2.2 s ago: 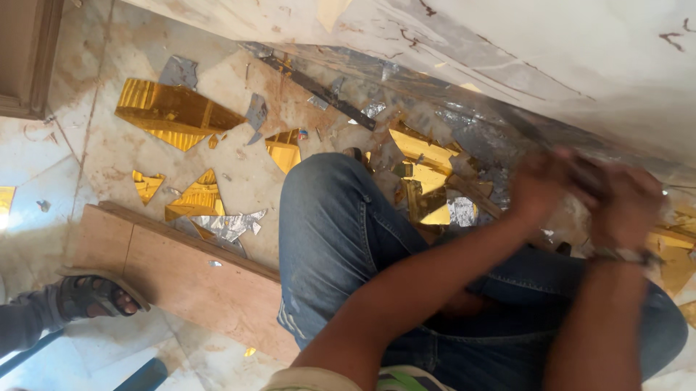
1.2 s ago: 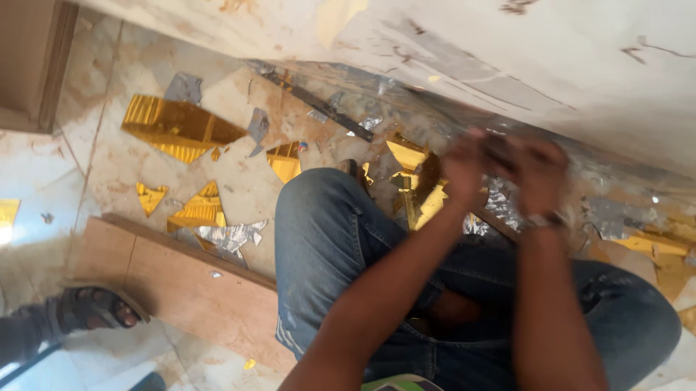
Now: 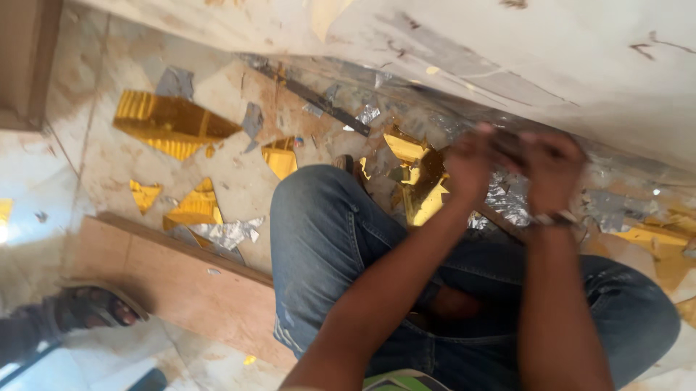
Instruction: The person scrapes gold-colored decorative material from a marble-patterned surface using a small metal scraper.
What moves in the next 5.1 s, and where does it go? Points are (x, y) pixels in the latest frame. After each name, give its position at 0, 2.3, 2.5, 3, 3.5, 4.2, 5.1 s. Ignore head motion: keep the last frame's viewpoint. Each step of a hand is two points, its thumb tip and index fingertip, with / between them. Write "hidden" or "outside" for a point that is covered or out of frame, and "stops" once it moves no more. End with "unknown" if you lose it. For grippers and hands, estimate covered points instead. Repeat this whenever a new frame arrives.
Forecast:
metal scraper with dark wooden handle: (485, 134) (441, 117) (516, 155) (433, 111) (445, 119) (501, 144) (556, 173)
left hand: (490, 131)/(498, 145) (451, 116)/(465, 128) (511, 153)/(508, 158) (443, 110)/(457, 123) (453, 118)/(474, 125) (510, 138)/(516, 142) (560, 164)/(558, 166)
right hand: (528, 138)/(530, 139) (490, 129)/(492, 126) (556, 168)/(558, 170) (485, 128)/(489, 132) (500, 143)/(503, 145) (533, 186)/(535, 156) (562, 202)/(579, 179)

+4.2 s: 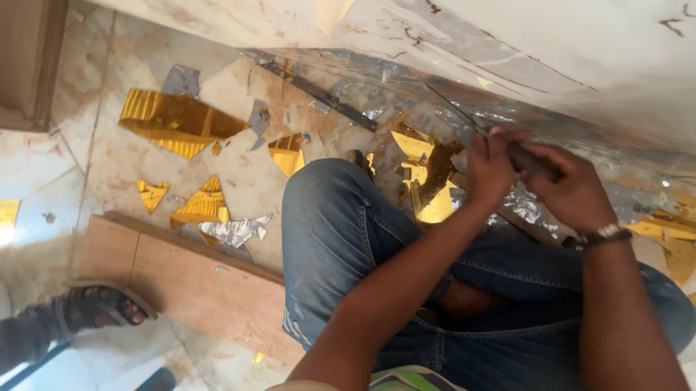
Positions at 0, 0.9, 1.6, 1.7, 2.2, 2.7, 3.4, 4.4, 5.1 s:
metal scraper with dark wooden handle: (492, 138) (547, 165) (563, 165) (565, 163) (560, 167) (508, 135) (476, 131) (545, 123) (478, 110)
left hand: (500, 131)/(507, 136) (551, 156)/(549, 158) (572, 161)/(574, 162) (569, 159)/(575, 162) (556, 160)/(566, 162) (517, 144)/(512, 143) (476, 122)/(492, 128) (533, 113)/(543, 128) (466, 99)/(481, 100)
right hand: (525, 178)/(526, 149) (554, 193)/(570, 170) (579, 200)/(596, 179) (582, 198)/(598, 180) (577, 202)/(592, 179) (532, 170)/(548, 146) (500, 163)/(510, 137) (563, 159)/(581, 137) (504, 142)/(517, 118)

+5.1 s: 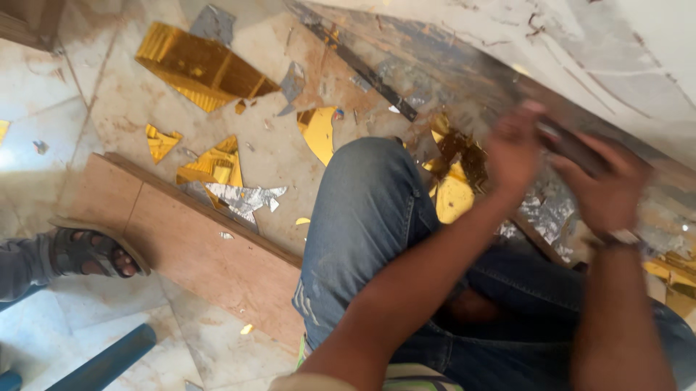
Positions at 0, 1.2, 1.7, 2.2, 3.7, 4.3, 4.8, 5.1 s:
metal scraper with dark wooden handle: (542, 126) (620, 182) (616, 174) (533, 106) (605, 183) (583, 162) (590, 156) (555, 144)
left hand: (537, 112)/(550, 117) (624, 171)/(619, 188) (623, 164)/(613, 180) (536, 101)/(547, 118) (607, 175)/(613, 184) (579, 146)/(590, 154) (580, 145)/(582, 152) (553, 135)/(562, 140)
right hand: (557, 166)/(577, 145) (623, 218)/(632, 200) (618, 214)/(627, 198) (558, 152)/(576, 139) (611, 222)/(629, 212) (593, 194)/(617, 180) (602, 190)/(624, 177) (577, 180)/(601, 167)

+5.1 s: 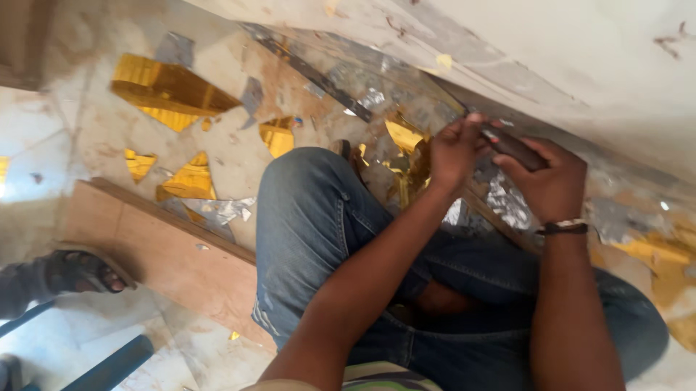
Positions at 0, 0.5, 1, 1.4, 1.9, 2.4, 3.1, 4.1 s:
metal scraper with dark wooden handle: (481, 127) (497, 125) (506, 125) (517, 138) (527, 144) (515, 141) (529, 140) (443, 112)
left hand: (480, 119)/(492, 121) (497, 119)/(508, 128) (502, 115)/(507, 130) (508, 124)/(515, 133) (519, 133)/(529, 138) (510, 132)/(517, 138) (521, 137)/(524, 145) (444, 111)/(459, 114)
right hand: (503, 158)/(525, 141) (518, 160)/(539, 148) (522, 158)/(543, 146) (523, 164)/(544, 150) (532, 174)/(551, 160) (524, 173)/(545, 161) (533, 173)/(552, 162) (460, 150)/(480, 131)

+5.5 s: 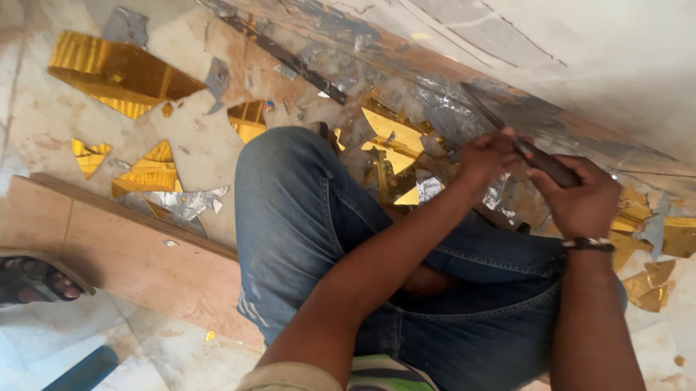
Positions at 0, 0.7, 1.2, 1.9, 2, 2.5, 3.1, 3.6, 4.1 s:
metal scraper with dark wooden handle: (515, 141) (560, 165) (462, 123) (437, 119) (433, 112) (536, 163) (526, 159) (486, 147) (435, 121)
left hand: (514, 135)/(522, 139) (552, 161)/(560, 161) (467, 145)/(464, 141) (442, 120)/(449, 126) (434, 116)/(444, 122) (525, 154)/(530, 158) (524, 163)/(519, 161) (487, 160)/(480, 150) (440, 126)/(441, 128)
right hand: (537, 174)/(558, 166) (581, 204)/(603, 195) (493, 161)/(508, 143) (469, 151)/(484, 132) (463, 150)/(477, 133) (561, 192)/(579, 182) (551, 187)/(569, 174) (514, 175)/(525, 160) (458, 155)/(472, 140)

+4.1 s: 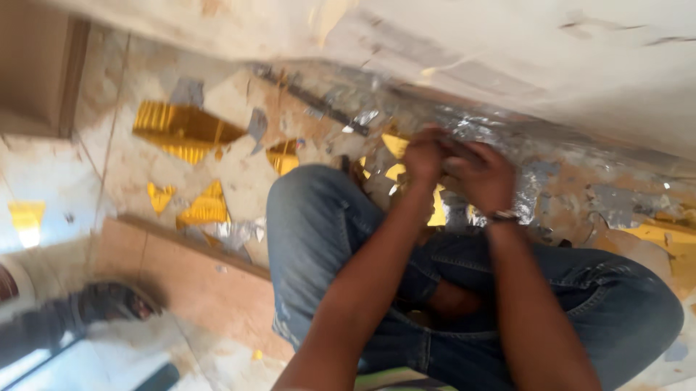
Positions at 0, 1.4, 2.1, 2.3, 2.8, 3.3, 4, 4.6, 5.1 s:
metal scraper with dark wooden handle: (434, 135) (388, 96) (369, 98) (460, 125) (494, 122) (530, 135) (545, 144) (486, 134) (522, 170)
left hand: (443, 138)/(446, 140) (388, 95)/(407, 96) (368, 97)/(395, 95) (451, 116)/(477, 118) (485, 110)/(515, 123) (515, 123)/(544, 141) (511, 154)/(502, 127) (502, 151)/(504, 155) (481, 195)/(481, 191)
right hand: (454, 163)/(466, 148) (416, 125)/(426, 107) (406, 127)/(409, 109) (481, 158)/(490, 144) (523, 158)/(537, 142) (547, 166)/(565, 158) (561, 170)/(571, 156) (535, 159)/(542, 155) (627, 184)/(596, 185)

